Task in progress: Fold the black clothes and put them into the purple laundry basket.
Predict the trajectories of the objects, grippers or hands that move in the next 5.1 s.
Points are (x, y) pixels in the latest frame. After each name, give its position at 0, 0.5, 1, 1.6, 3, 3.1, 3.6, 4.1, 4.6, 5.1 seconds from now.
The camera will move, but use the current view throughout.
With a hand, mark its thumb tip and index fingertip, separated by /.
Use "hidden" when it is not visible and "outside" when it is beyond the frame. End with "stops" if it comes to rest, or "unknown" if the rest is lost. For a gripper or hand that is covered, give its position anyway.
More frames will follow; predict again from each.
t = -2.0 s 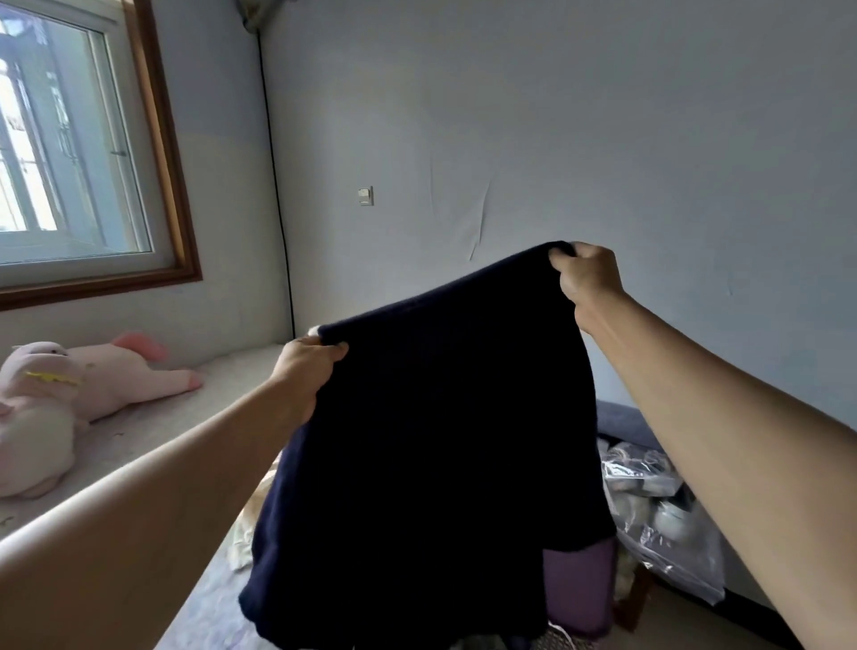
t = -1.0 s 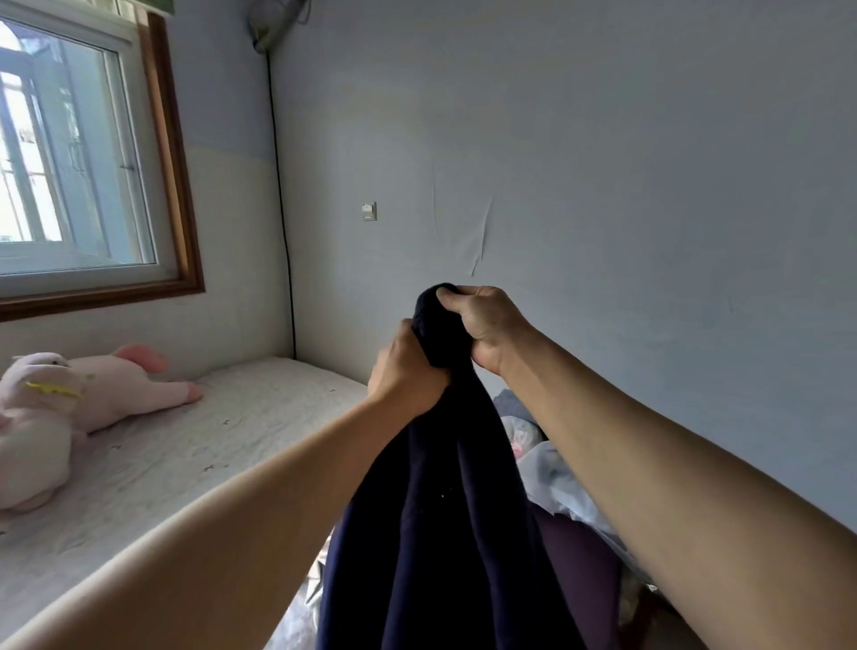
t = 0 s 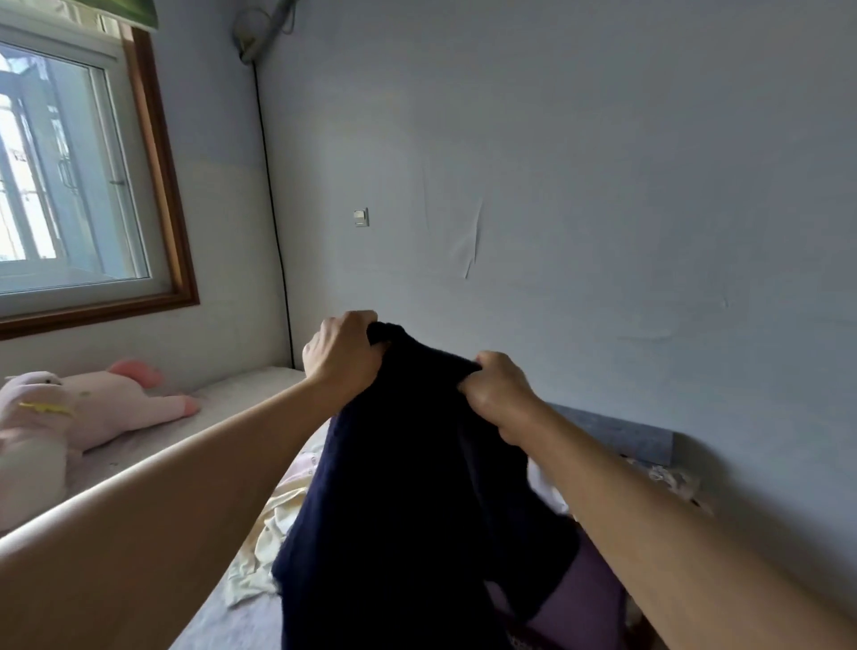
dark navy sweater with white stripes: (402, 496) (399, 492) (314, 488) (328, 504) (361, 486) (354, 489) (365, 487) (376, 497) (349, 479) (340, 486)
left hand: (381, 334)/(365, 345) (366, 328)/(364, 326) (308, 314)/(294, 315) (205, 311)/(191, 310) (349, 350)/(356, 360) (350, 356)/(361, 361) (379, 391)/(351, 315) (385, 346)/(364, 349) (394, 337)/(350, 334) (382, 347)/(346, 342)
right hand: (468, 383)/(464, 378) (472, 448)/(468, 414) (393, 511)/(378, 505) (432, 458)/(432, 450) (367, 349)/(355, 364) (352, 371)/(340, 358) (391, 354)/(374, 349) (475, 464)/(469, 467) (455, 445)/(453, 449) (436, 481)/(425, 480)

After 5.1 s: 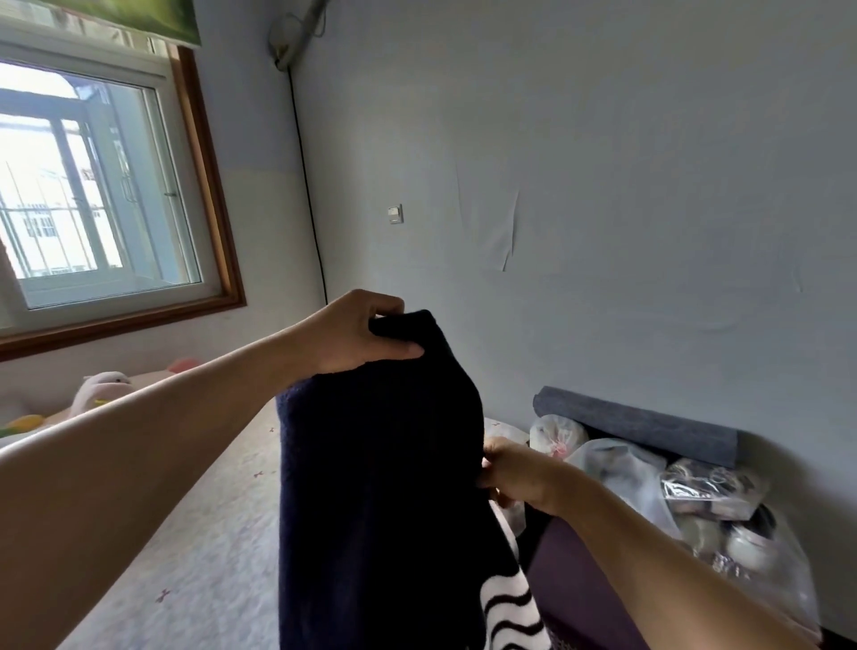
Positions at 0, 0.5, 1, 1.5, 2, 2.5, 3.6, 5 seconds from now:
dark navy sweater with white stripes: (382, 489) (416, 481) (419, 459) (426, 469) (484, 447) (546, 537) outside outside
left hand: (420, 348)/(383, 344) (438, 339)/(421, 334) (455, 278)/(416, 287) (439, 336)/(387, 254) (471, 437)/(463, 405) (523, 414)/(516, 427) (694, 649)/(701, 625) outside
right hand: (478, 485)/(468, 483) (527, 396)/(529, 397) (462, 378)/(450, 418) (451, 418)/(446, 399) (522, 347)/(511, 354) (573, 492)/(589, 393) outside outside

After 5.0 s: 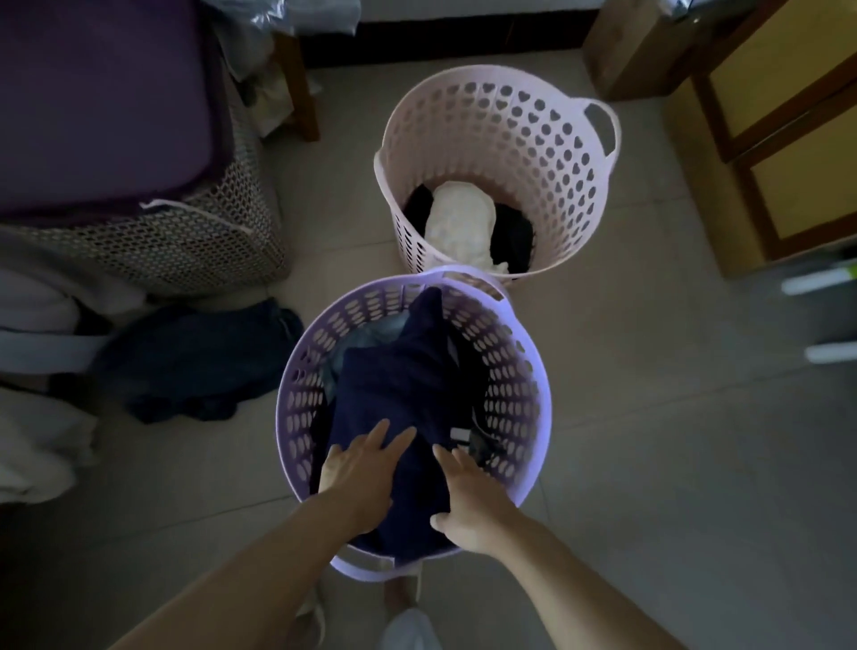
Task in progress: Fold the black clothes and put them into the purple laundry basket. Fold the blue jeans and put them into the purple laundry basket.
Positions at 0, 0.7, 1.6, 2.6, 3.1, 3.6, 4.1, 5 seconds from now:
dark navy sweater with white stripes: (395, 415) (397, 409) (400, 413) (410, 377) stops
blue jeans: (198, 359) (198, 359) (198, 359) (198, 359) (198, 359) (198, 359) (198, 359) (169, 358)
left hand: (389, 490)/(412, 415) (392, 476)/(402, 402) (390, 466)/(401, 404) (176, 523)/(159, 450) outside (53, 485)/(35, 430) (160, 423)/(141, 380) (167, 402)/(132, 362)
right hand: (430, 509)/(430, 435) (408, 483)/(407, 397) (411, 453)/(406, 399) (213, 480)/(206, 433) (29, 519)/(10, 462) (100, 436)/(75, 394) (184, 413)/(158, 373) (167, 361)/(164, 354)

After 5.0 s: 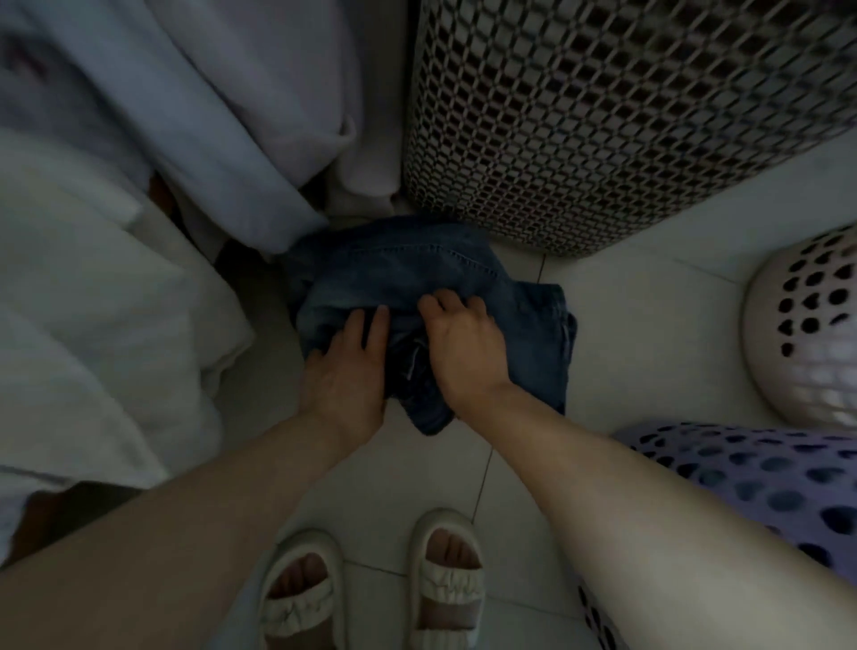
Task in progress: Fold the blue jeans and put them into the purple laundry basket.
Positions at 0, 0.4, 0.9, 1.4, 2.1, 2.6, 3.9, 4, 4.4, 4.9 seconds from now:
blue jeans: (426, 315) (439, 301) hidden hidden hidden hidden hidden hidden hidden hidden
left hand: (393, 388)/(378, 297) (420, 276)/(414, 146) unknown
right hand: (437, 326)/(429, 308) (552, 200)/(495, 145) unknown

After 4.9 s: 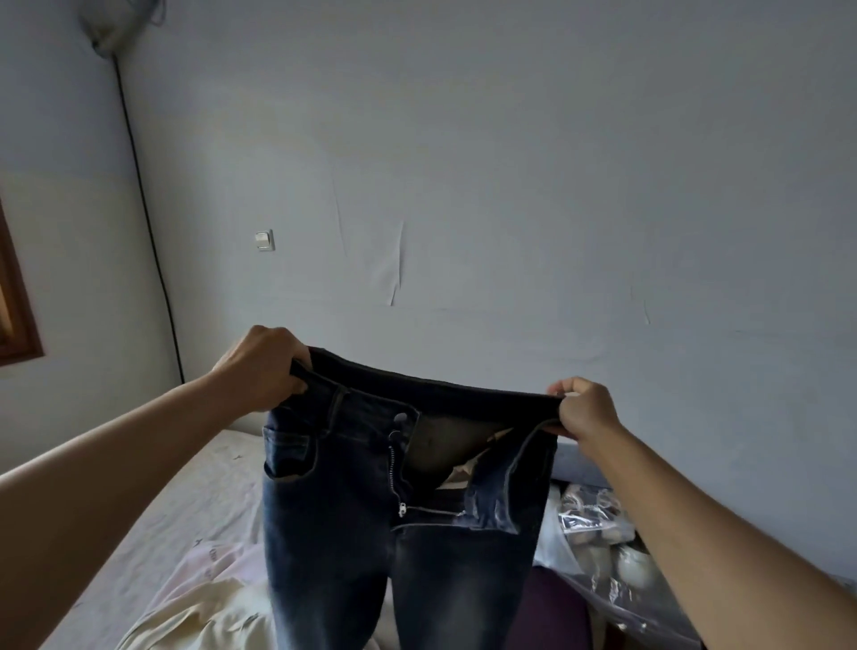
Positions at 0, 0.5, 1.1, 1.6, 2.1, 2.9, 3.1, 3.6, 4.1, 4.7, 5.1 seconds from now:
blue jeans: (408, 516) (447, 513) (459, 510) (460, 494) (481, 473) (475, 453) (469, 472) (480, 503) (467, 523) (473, 521) (450, 512)
left hand: (298, 380)/(309, 375) (310, 397)/(301, 393) (352, 361)/(350, 371) (447, 370)/(450, 372) (435, 342)/(438, 321) (438, 357)/(439, 357) (419, 327)/(423, 341) (433, 410)/(436, 405) (432, 404)/(391, 370) (455, 403)/(441, 407) (455, 435)/(436, 413)
right hand: (567, 411)/(544, 398) (581, 387)/(559, 365) (569, 377)/(574, 386) (448, 347)/(452, 353) (479, 367)/(503, 318) (512, 378)/(506, 366) (518, 411)/(509, 393) (502, 400)/(507, 373) (556, 398)/(542, 393) (535, 376)/(544, 364) (467, 380)/(492, 394)

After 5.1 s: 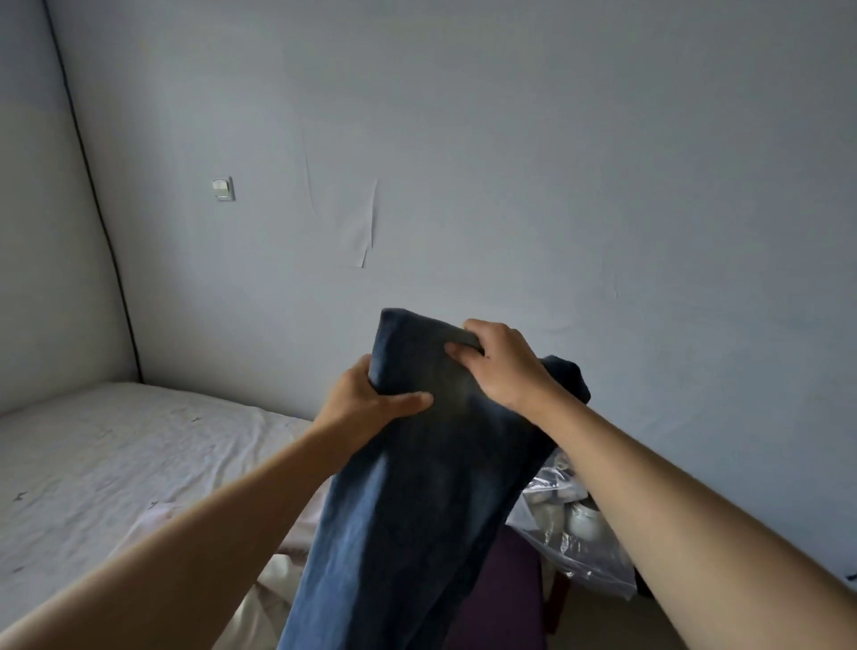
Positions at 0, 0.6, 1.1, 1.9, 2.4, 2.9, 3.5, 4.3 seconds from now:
blue jeans: (422, 476) (429, 484) (444, 492) (442, 534) (412, 565) (471, 643) outside outside
left hand: (430, 398)/(410, 375) (411, 360)/(409, 361) (416, 360)/(405, 370) (405, 478)/(419, 399) (417, 455)/(414, 430) (450, 546)/(468, 466) (625, 630)/(644, 604) outside
right hand: (444, 342)/(471, 357) (441, 409)/(463, 365) (478, 385)/(497, 368) (486, 439)/(497, 411) (445, 538)/(456, 423) (490, 530)/(494, 499) outside outside

